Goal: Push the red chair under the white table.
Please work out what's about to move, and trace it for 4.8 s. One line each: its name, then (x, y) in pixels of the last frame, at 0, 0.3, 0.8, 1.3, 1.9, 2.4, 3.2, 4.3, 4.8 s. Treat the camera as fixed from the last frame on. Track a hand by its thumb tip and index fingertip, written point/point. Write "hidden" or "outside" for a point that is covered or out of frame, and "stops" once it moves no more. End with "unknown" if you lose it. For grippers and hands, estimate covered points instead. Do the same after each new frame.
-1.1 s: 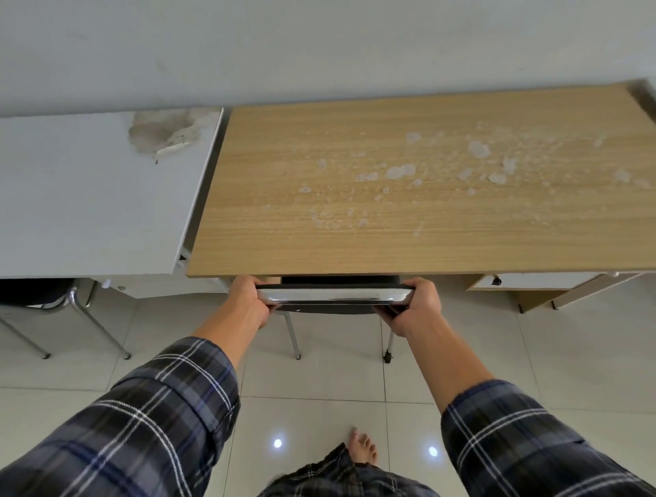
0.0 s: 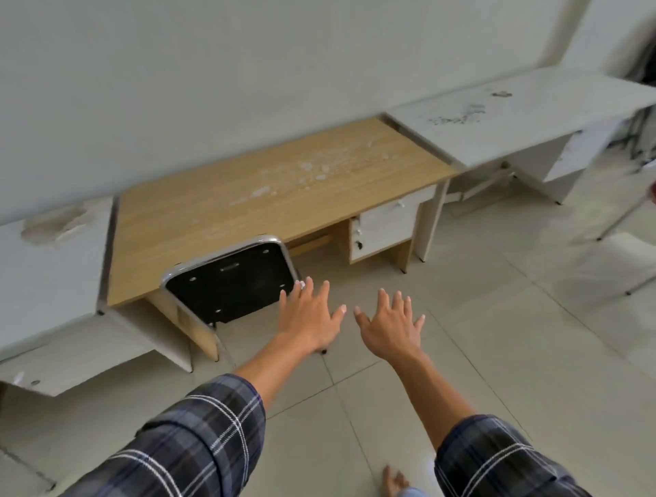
left hand: (343, 302)/(325, 277) (525, 292)/(493, 263) outside outside outside outside outside outside outside
right hand: (357, 305)/(384, 286) (540, 316)/(568, 306) outside outside outside outside outside outside outside

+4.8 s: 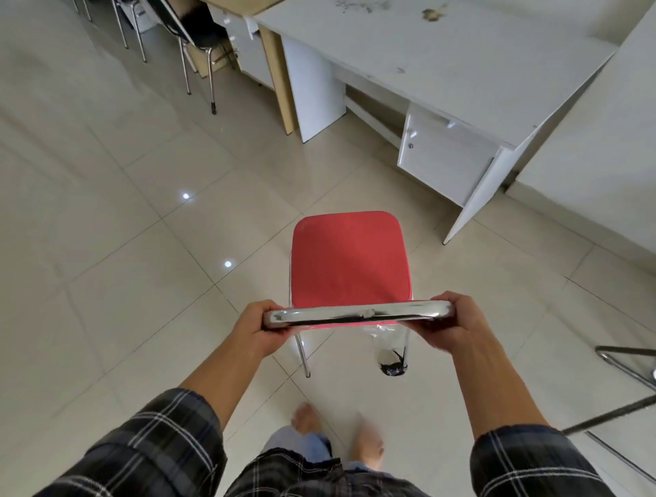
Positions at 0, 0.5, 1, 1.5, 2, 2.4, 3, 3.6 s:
red padded chair with chrome frame: (353, 290) (338, 254) (325, 206) (321, 159) (325, 134) (322, 121) (323, 113) (318, 109)
left hand: (286, 319)/(288, 312) (258, 249)/(264, 243) (240, 170)/(246, 171) (255, 97)/(259, 95) (257, 56)/(261, 54) (254, 29)/(258, 26) (264, 16)/(267, 16) (265, 3)/(262, 10)
right hand: (427, 312)/(416, 307) (381, 249)/(376, 250) (343, 173)/(343, 184) (337, 90)/(336, 96) (327, 66)/(329, 73) (308, 46)/(312, 58) (309, 40)/(315, 48) (311, 38)/(305, 42)

